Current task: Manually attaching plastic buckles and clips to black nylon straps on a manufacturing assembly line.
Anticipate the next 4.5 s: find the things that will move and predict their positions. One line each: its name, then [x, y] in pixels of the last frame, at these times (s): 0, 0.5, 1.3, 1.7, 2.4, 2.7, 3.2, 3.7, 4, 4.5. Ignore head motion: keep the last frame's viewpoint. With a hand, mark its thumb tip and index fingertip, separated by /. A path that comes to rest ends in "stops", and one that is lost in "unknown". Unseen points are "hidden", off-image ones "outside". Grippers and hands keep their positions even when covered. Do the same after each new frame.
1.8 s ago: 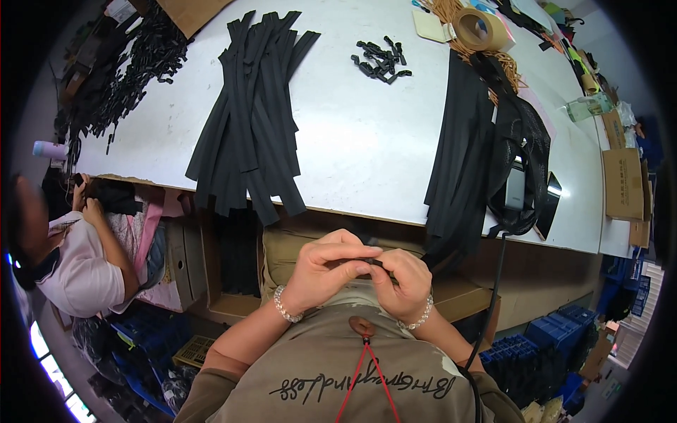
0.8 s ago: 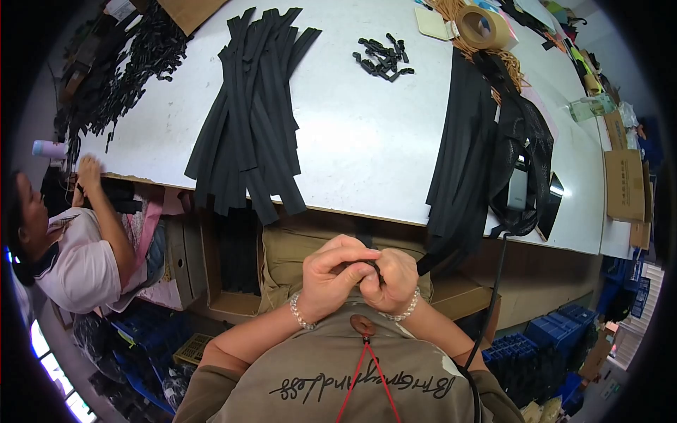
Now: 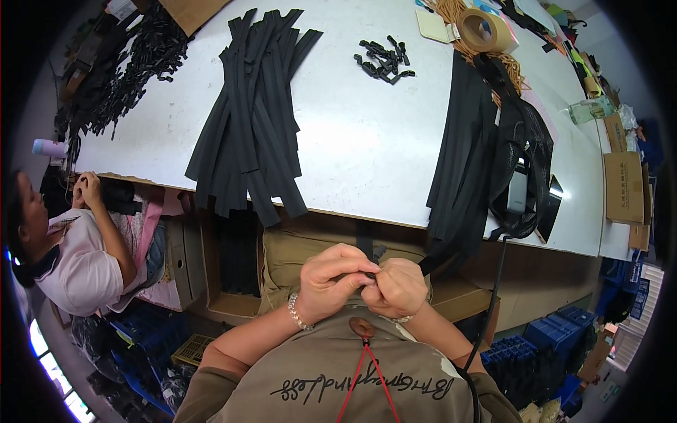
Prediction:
black nylon strap with clip: [368, 261] [365, 258] [365, 258] [384, 243] [376, 242] [366, 249] [356, 246] stops
left hand: [371, 279]/[374, 268] [364, 276]/[364, 265] [367, 273]/[373, 247] unknown
right hand: [373, 278]/[375, 278] [377, 271]/[377, 264] [375, 261]/[377, 255] [401, 252]/[402, 244] [399, 247]/[400, 239] [375, 246]/[373, 241] [368, 234]/[365, 234] [369, 233]/[366, 233] [367, 230]/[366, 231] [369, 242]/[369, 239]

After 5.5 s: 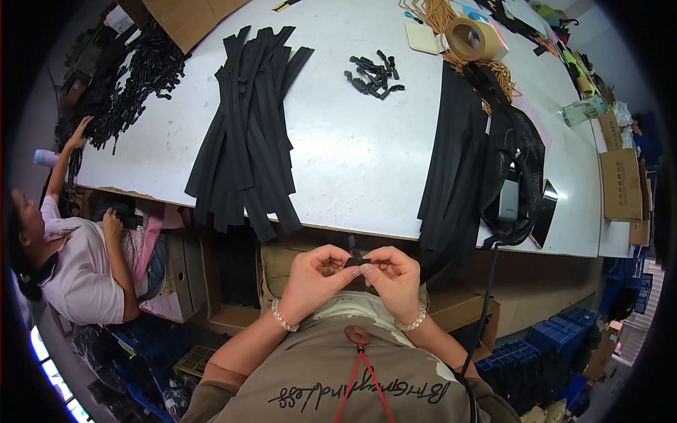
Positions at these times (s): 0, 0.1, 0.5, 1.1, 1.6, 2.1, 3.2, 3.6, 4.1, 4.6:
black nylon strap with clip: [355, 261] [356, 260] [357, 267] [359, 268] [370, 252] [366, 257] [360, 262] [357, 264] [355, 254] [354, 264]
left hand: [357, 272]/[352, 264] [358, 274]/[352, 269] [356, 277]/[353, 270] [356, 278]/[355, 268] outside [353, 279]/[358, 247] [351, 266]/[352, 262] [351, 271]/[351, 266] [352, 261]/[348, 255] [354, 273]/[355, 271]
right hand: [364, 268]/[365, 257] [365, 268]/[366, 254] [363, 275]/[362, 263] [365, 271]/[363, 263] [377, 260]/[381, 247] [370, 271]/[374, 257] [368, 269]/[369, 259] [363, 273]/[361, 262] [361, 261]/[364, 253] [363, 272]/[360, 254]

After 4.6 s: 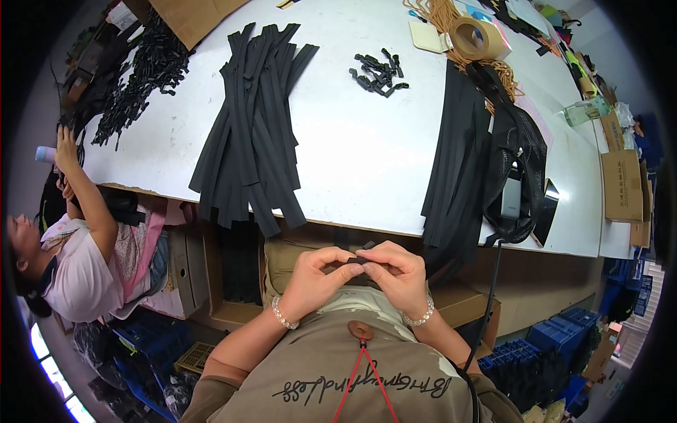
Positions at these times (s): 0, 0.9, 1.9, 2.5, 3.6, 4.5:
black nylon strap with clip: [358, 260] [355, 274] [356, 272] [353, 270] [359, 280] [360, 278]
left hand: [358, 269]/[359, 267] [352, 267]/[359, 253] [352, 270]/[358, 258] [345, 253]/[353, 242] [351, 268]/[360, 265] [356, 278]/[362, 267]
right hand: [367, 268]/[364, 250] [359, 274]/[371, 279] [360, 276]/[366, 273] [362, 268]/[360, 268] [365, 276]/[372, 283] [369, 272]/[372, 277]

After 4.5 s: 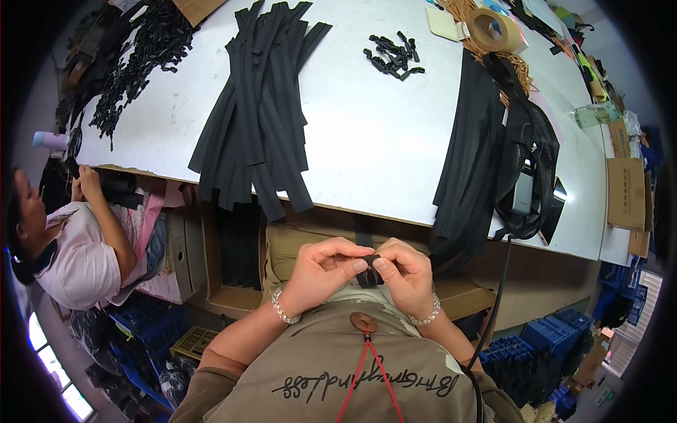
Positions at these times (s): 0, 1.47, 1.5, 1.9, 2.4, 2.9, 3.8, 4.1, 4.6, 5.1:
black nylon strap with clip: [368, 268] [359, 258] [360, 258] [361, 263] [362, 266] [361, 249] [366, 260] [367, 252] [369, 254] [365, 236]
left hand: [364, 267]/[371, 256] [361, 267]/[355, 258] [361, 267]/[355, 258] [360, 270]/[358, 263] [359, 272]/[358, 266] [361, 258]/[357, 251] [362, 272]/[365, 266] [366, 257]/[368, 246] [365, 257]/[368, 248] [362, 230]/[361, 226]
right hand: [378, 262]/[381, 267] [372, 267]/[372, 256] [371, 268]/[371, 255] [370, 270]/[370, 259] [371, 273]/[371, 264] [374, 257]/[376, 250] [373, 271]/[377, 268] [377, 252]/[375, 252] [380, 253]/[378, 252] [377, 231]/[375, 228]

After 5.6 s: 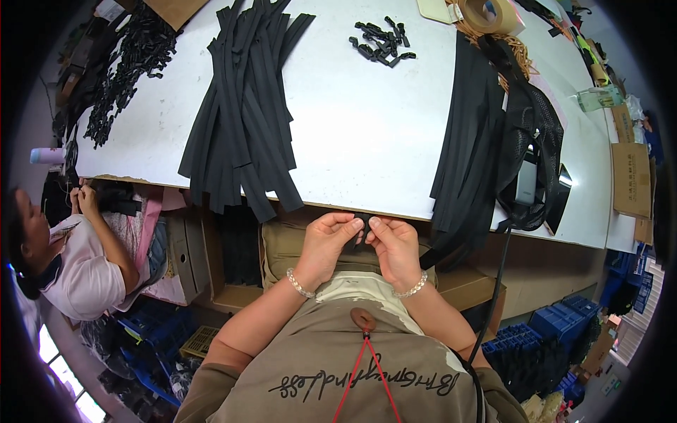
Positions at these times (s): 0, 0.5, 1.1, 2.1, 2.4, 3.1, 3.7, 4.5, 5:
black nylon strap with clip: [362, 229] [360, 234] [362, 235] [362, 234] [363, 231] [361, 232] [362, 233] [369, 238] [370, 245]
left hand: [359, 224]/[360, 221] [356, 223]/[358, 221] [358, 233]/[357, 229] [355, 231]/[355, 228] [360, 226]/[358, 222] [352, 218]/[356, 218] [354, 238]/[353, 231] [367, 246]/[364, 241] [366, 251]/[364, 246]
right hand: [375, 222]/[373, 221] [375, 221]/[375, 221] [377, 230]/[373, 229] [371, 232]/[371, 229] [375, 223]/[373, 221] [371, 220]/[371, 219] [372, 239]/[372, 230] [377, 244]/[378, 232] [376, 250]/[375, 238]

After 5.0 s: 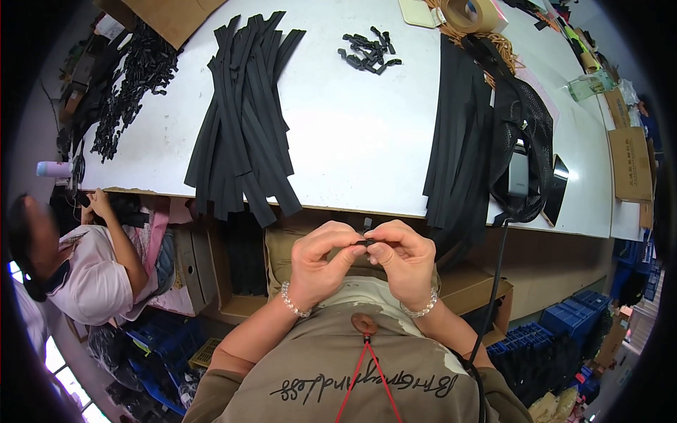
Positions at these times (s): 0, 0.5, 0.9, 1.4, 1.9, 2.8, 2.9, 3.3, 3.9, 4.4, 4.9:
black nylon strap with clip: [366, 242] [367, 246] [359, 243] [354, 236] [355, 234] [360, 240] [359, 240] [362, 240] [357, 230] [355, 246] [359, 241]
left hand: [363, 249]/[360, 244] [359, 252]/[358, 241] [355, 235]/[357, 229] [350, 219]/[353, 219] [350, 222]/[355, 222] [355, 249]/[357, 240] [355, 250]/[357, 239] [356, 246]/[360, 236] [353, 223]/[353, 220] [352, 233]/[355, 233] [360, 210]/[357, 216]
right hand: [372, 247]/[370, 235] [378, 249]/[378, 243] [367, 235]/[365, 234] [366, 221]/[363, 221] [365, 222]/[361, 223] [371, 245]/[373, 239] [371, 247]/[372, 243] [372, 242]/[370, 240] [367, 222]/[362, 223] [361, 239]/[361, 237] [365, 224]/[350, 216]

